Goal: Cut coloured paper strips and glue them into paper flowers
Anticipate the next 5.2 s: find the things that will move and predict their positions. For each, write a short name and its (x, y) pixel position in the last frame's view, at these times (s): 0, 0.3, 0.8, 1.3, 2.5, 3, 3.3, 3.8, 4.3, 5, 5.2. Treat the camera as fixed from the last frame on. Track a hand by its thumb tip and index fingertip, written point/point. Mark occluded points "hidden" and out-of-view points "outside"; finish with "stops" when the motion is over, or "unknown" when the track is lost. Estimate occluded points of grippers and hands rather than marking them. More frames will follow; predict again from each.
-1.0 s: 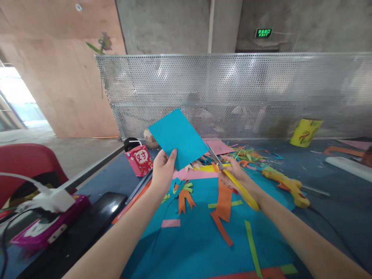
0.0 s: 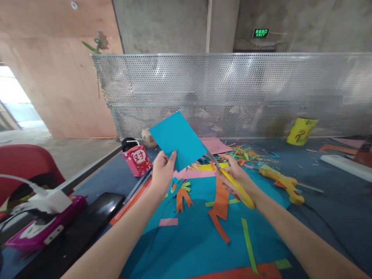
small blue paper sheet: (178, 141) (178, 142) (178, 141) (174, 141) (178, 142) (181, 144) (185, 145) (187, 147) stops
left hand: (177, 152)/(176, 153) (175, 152)/(174, 154) (175, 152)/(174, 153) (173, 150)/(172, 152) (175, 152)/(175, 154) (179, 152)/(180, 149) (181, 155)/(180, 157) (185, 156)/(184, 156) (186, 156)/(186, 154) stops

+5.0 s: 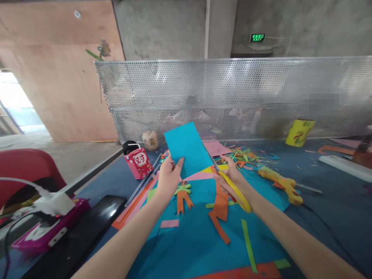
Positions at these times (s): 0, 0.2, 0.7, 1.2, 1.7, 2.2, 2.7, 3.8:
small blue paper sheet: (188, 150) (189, 149) (191, 150) (193, 152) (197, 156) (199, 156) (201, 158) (202, 160)
left hand: (184, 158)/(185, 152) (185, 158)/(185, 154) (187, 160)/(185, 161) (190, 161)/(189, 161) (194, 164)/(192, 165) (196, 166)/(194, 166) (198, 166)/(200, 161) (199, 167)/(199, 165)

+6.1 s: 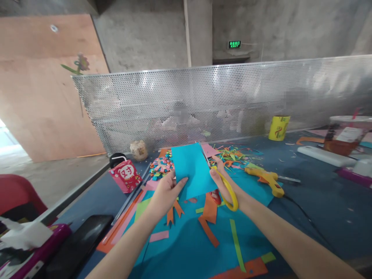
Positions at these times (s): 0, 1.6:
yellow-handled scissors: (216, 173) (226, 158)
small blue paper sheet: (193, 170) (171, 164)
left hand: (189, 178)/(187, 178) (171, 172)/(171, 168)
right hand: (208, 169)/(213, 156) (222, 153)/(225, 140)

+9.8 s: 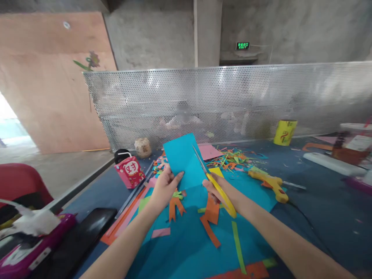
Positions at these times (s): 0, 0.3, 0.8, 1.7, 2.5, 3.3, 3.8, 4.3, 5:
yellow-handled scissors: (210, 177) (211, 177) (210, 176) (212, 176) (212, 175) (213, 176) (209, 180) (203, 185) (228, 162)
small blue paper sheet: (185, 160) (185, 159) (186, 162) (189, 168) (189, 166) (191, 169) (182, 186) (170, 196) (154, 208)
left hand: (184, 174)/(182, 170) (184, 172)/(182, 168) (185, 174)/(184, 168) (191, 177)/(190, 174) (191, 176)/(190, 174) (195, 181)/(194, 180) (182, 195)/(183, 197) unknown
right hand: (199, 180)/(207, 184) (198, 182)/(207, 184) (201, 177)/(211, 189) (201, 171)/(209, 191) stops

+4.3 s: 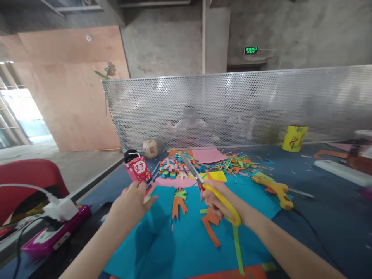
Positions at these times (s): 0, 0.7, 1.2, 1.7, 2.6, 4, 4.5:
yellow-handled scissors: (205, 185) (230, 165) (213, 176) (238, 160) (238, 159) (213, 182) (211, 185)
small blue paper sheet: (174, 194) (159, 205) hidden hidden hidden hidden hidden
blue paper strip: hidden (203, 182) (194, 175) (220, 155) (225, 155) (190, 168) (173, 178)
right hand: (201, 191)/(206, 197) (223, 163)/(220, 171) (201, 189)/(209, 183) (222, 162)/(231, 162) (225, 160)/(234, 160) (203, 193)/(208, 183) (199, 193)/(204, 186)

